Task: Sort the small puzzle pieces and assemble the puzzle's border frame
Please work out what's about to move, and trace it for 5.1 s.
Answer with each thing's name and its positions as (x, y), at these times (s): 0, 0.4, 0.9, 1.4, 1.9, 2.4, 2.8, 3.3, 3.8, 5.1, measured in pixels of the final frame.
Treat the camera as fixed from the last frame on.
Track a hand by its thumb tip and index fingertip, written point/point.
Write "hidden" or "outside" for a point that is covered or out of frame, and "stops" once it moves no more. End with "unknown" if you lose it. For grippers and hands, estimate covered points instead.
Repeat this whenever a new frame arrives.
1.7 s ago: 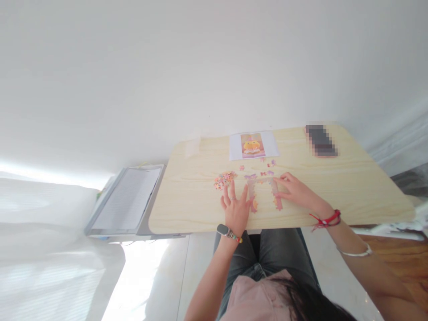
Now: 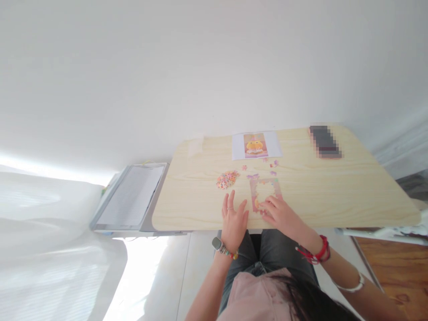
dark pink puzzle piece: (262, 212) (262, 213) (257, 214) (256, 213) (258, 214) (263, 215) (256, 213) hidden hidden (273, 217)
left hand: (244, 211)/(247, 202) (248, 216)/(253, 208) (249, 219)/(254, 212) (250, 220)/(257, 213) (250, 221)/(257, 212) (247, 220)/(255, 209) (245, 216)/(258, 208) (245, 216)/(258, 209) (246, 217)/(259, 210) (254, 210)/(257, 198)
right hand: (263, 214)/(260, 211) (265, 215)/(265, 216) (260, 214)/(257, 214) (262, 216)/(259, 216) (263, 219)/(259, 218) (266, 218)/(262, 213) (260, 215)/(260, 217) (262, 211)/(259, 211) (261, 220)/(261, 222) (275, 219)/(273, 221)

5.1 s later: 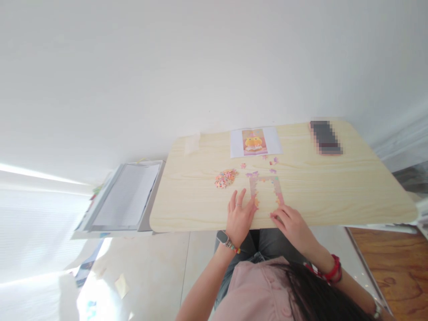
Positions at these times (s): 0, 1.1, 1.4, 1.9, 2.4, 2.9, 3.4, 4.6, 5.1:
dark pink puzzle piece: (272, 215) (281, 210) stops
left hand: (254, 209)/(256, 197) (274, 220)/(282, 212) (274, 219)/(283, 211) (274, 219)/(283, 210) (271, 216)/(278, 209) (270, 215)/(278, 204) (249, 203)/(250, 189) stops
right hand: (274, 218)/(272, 219) (284, 214)/(281, 212) (285, 214)/(282, 211) (286, 214)/(282, 210) (286, 214)/(281, 208) (287, 214)/(280, 208) (284, 204)/(277, 195) (278, 194)/(272, 184) (274, 164)/(271, 165)

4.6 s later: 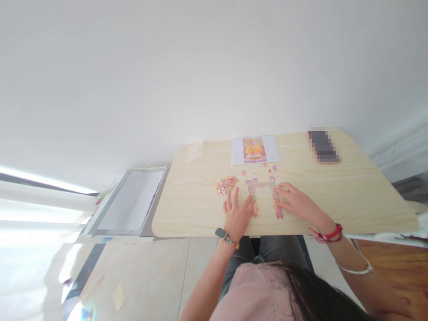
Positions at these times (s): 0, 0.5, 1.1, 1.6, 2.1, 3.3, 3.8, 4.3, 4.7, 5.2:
dark red puzzle piece: (270, 170) (270, 171) (272, 172) (260, 197) (254, 218) stops
left hand: (251, 210)/(252, 198) (249, 210)/(250, 196) (242, 214)/(242, 201) (242, 217)/(244, 206) (247, 225)/(256, 218) (248, 220)/(254, 215) (252, 210)/(251, 196) (250, 207)/(250, 195) (250, 207)/(250, 195) (251, 198)/(251, 188)
right hand: (278, 202)/(272, 191) (274, 172)/(272, 173) (274, 173)/(274, 175) (266, 197)/(265, 199) (257, 216)/(256, 217) (279, 208)/(273, 200) (277, 201)/(271, 188) (277, 201)/(271, 188) (276, 199)/(271, 187) (275, 198)/(270, 186)

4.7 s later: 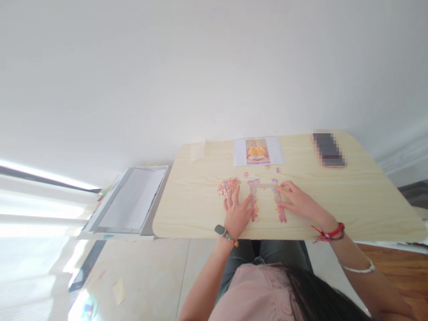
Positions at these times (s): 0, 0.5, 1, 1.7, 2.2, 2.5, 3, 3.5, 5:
light pink puzzle piece: (246, 174) (246, 174) (246, 174) (246, 174) (247, 175) (251, 174) (256, 174) (282, 224) (283, 224)
left hand: (252, 209)/(252, 196) (253, 200)/(253, 189) (252, 199)/(253, 189) (239, 194)/(238, 183) (235, 205)/(235, 195) (240, 205)/(240, 197) (238, 207)/(239, 198) (272, 232)/(278, 223) (265, 225)/(268, 213)
right hand: (279, 202)/(273, 189) (278, 201)/(273, 188) (278, 200)/(272, 187) (268, 173)/(264, 171) (247, 173)/(250, 174) (251, 172)/(253, 171) (256, 176)/(258, 178) (284, 225)/(286, 226) (272, 169)/(271, 168)

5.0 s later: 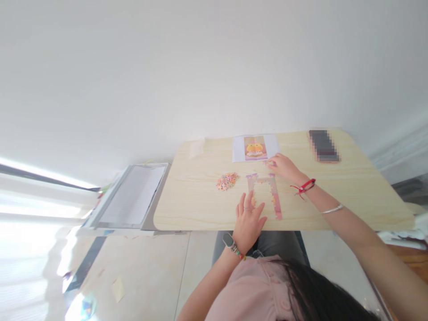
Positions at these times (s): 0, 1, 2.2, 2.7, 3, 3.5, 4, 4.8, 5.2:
pink puzzle piece: (265, 162) (254, 212) (253, 217) stops
left hand: (263, 218)/(265, 206) (243, 217)/(246, 209) (247, 226)/(254, 217) (247, 226)/(255, 217) (250, 221)/(255, 211) (252, 208)/(252, 194) (250, 206)/(251, 192) (245, 213)/(243, 199) (245, 213)/(245, 200)
right hand: (270, 166)/(268, 164) (260, 211)/(261, 211) (256, 216)/(256, 217) (258, 219)/(254, 219) (274, 206)/(268, 199) (275, 198)/(270, 184) (278, 189)/(272, 179) (278, 167)/(281, 167) (282, 169)/(280, 170)

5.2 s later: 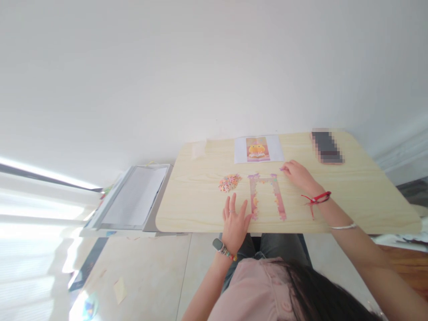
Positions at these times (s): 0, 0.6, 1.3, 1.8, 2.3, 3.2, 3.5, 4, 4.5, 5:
purple puzzle piece: (282, 169) (282, 174) (285, 222) (284, 221) (284, 220) (283, 221) (283, 221) (283, 221) (283, 221) hidden
purple puzzle piece: (274, 176) (274, 176) (274, 176) (274, 176) (274, 176) (274, 176) (273, 174) (282, 175) (283, 177) (256, 219)
left hand: (248, 215)/(248, 201) (252, 215)/(253, 202) (276, 230)/(285, 221) (276, 230)/(286, 220) (276, 229)/(284, 222) (251, 210)/(250, 196) (247, 213)/(247, 199) (247, 213)/(248, 199) (246, 214)/(247, 201) (245, 221)/(249, 211)
right hand: (285, 170)/(282, 171) (285, 174)/(285, 176) (287, 224)/(282, 220) (287, 223)/(284, 220) (289, 226)/(284, 224) (287, 189)/(281, 186) (274, 174)/(272, 178) (284, 174)/(281, 174) (284, 177)/(284, 179) (256, 221)/(257, 218)

